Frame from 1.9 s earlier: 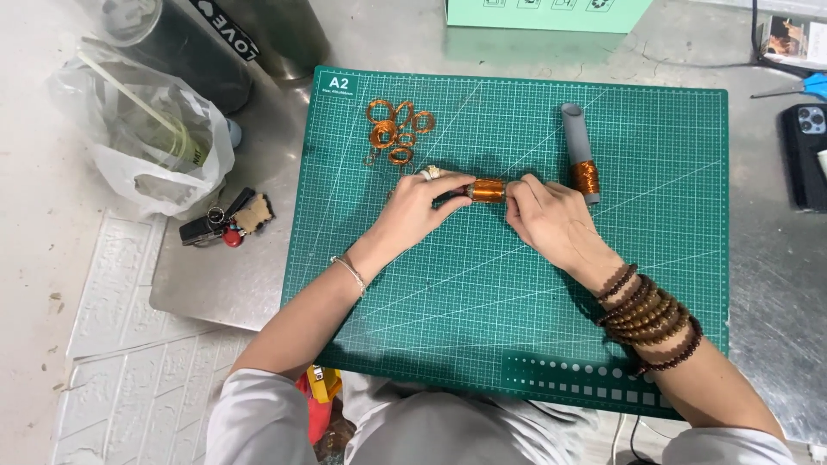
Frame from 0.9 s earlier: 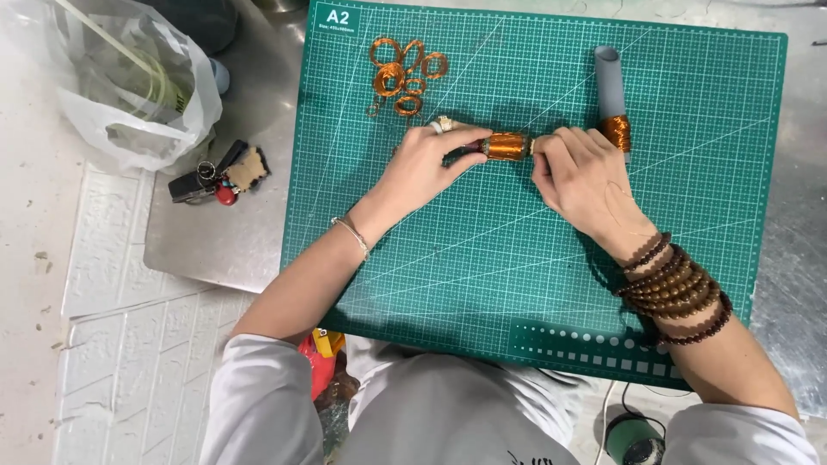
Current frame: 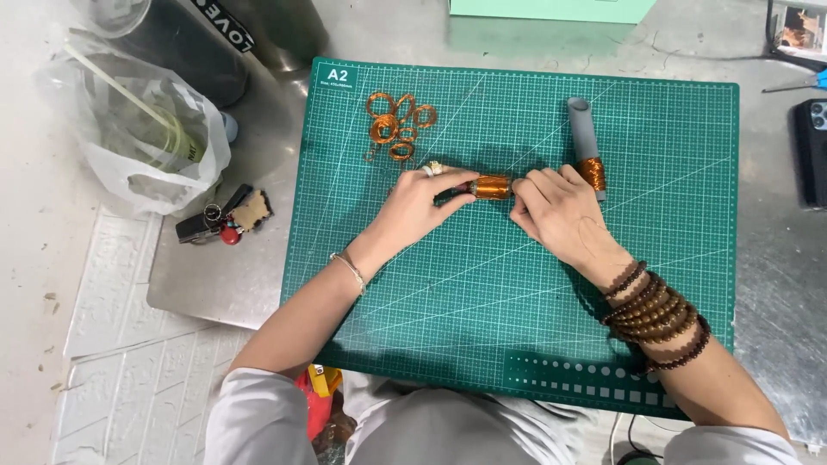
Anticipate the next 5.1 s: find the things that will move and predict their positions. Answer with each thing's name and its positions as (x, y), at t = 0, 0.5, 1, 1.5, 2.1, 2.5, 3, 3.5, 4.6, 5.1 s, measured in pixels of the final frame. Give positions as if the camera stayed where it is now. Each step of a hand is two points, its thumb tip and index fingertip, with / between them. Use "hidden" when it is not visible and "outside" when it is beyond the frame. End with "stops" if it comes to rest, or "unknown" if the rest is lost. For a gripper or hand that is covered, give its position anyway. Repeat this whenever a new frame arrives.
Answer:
right hand: (515, 193)/(525, 200) (514, 192)/(525, 202) (515, 192)/(527, 202) (524, 195)/(524, 198) (525, 198)/(519, 198) (525, 192)/(524, 194) (524, 192)/(531, 199) (533, 188)/(536, 201) (534, 190)/(537, 201) (576, 176)/(577, 177)

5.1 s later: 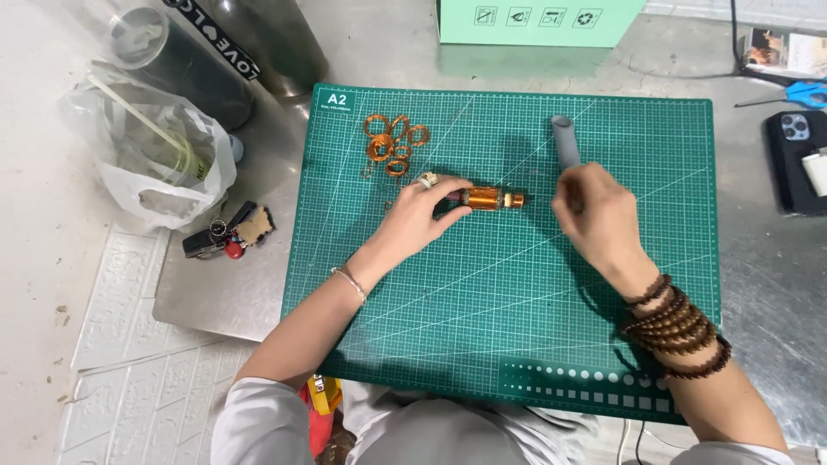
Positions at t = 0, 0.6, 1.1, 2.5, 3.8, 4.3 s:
thin copper wire strand: hidden (510, 222) (503, 214) (523, 209) (510, 232) (511, 223)
left hand: (465, 213)/(469, 186) (504, 224)/(505, 221) (482, 214)/(485, 216) (462, 204)/(468, 209) (488, 220)/(500, 231) (479, 217)/(490, 222)
right hand: (560, 187)/(561, 188) (517, 221)/(505, 224) (522, 219)/(513, 218) (566, 212)/(554, 218) (516, 228)/(502, 225) (523, 220)/(512, 221)

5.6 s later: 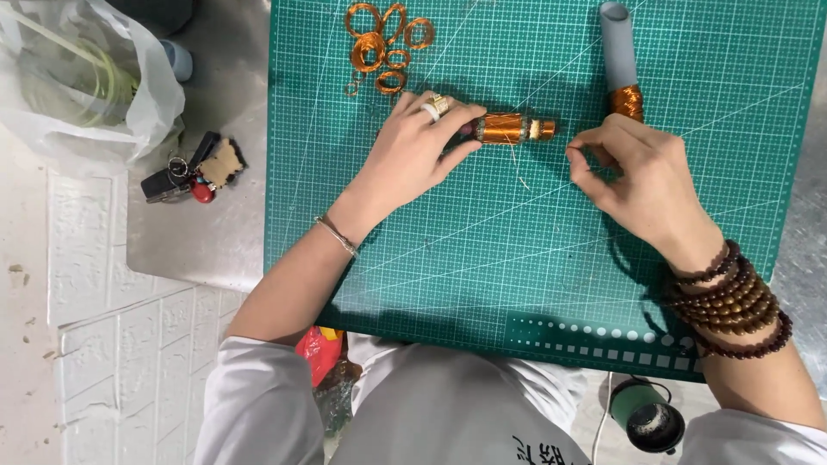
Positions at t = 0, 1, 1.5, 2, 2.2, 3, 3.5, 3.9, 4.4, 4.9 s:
left hand: (478, 144)/(480, 113) (479, 144)/(482, 115) (478, 146)/(481, 117) (477, 148)/(482, 118) (479, 148)/(484, 119) (483, 148)/(489, 118) (482, 144)/(489, 121) (479, 136)/(481, 136) (477, 137)/(476, 137) (418, 142)/(422, 143)
right hand: (567, 151)/(574, 150) (558, 151)/(563, 152) (542, 144)/(538, 143) (550, 142)/(548, 143) (547, 139)/(548, 145) (544, 139)/(544, 142) (547, 140)/(550, 150) (544, 138)/(547, 149) (544, 134)/(549, 145) (625, 143)/(621, 152)

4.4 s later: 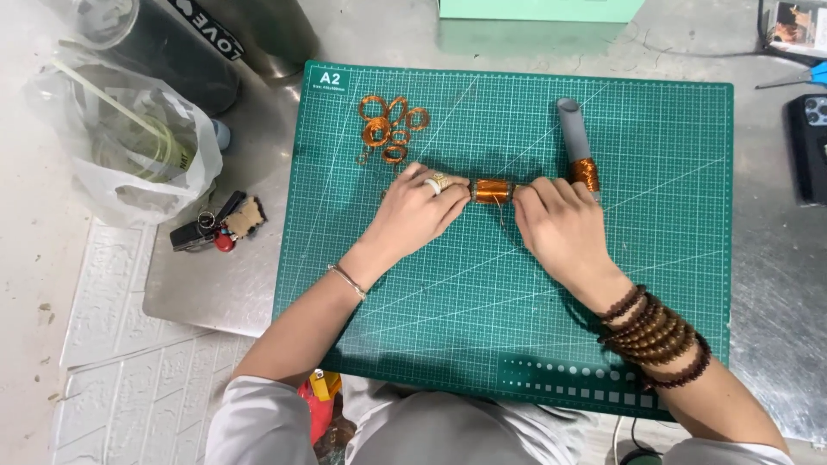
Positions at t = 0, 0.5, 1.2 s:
left hand: (466, 195)/(466, 194) (418, 198)/(421, 199) (328, 204)/(329, 207)
right hand: (521, 193)/(526, 202) (586, 199)/(584, 206) (643, 201)/(634, 178)

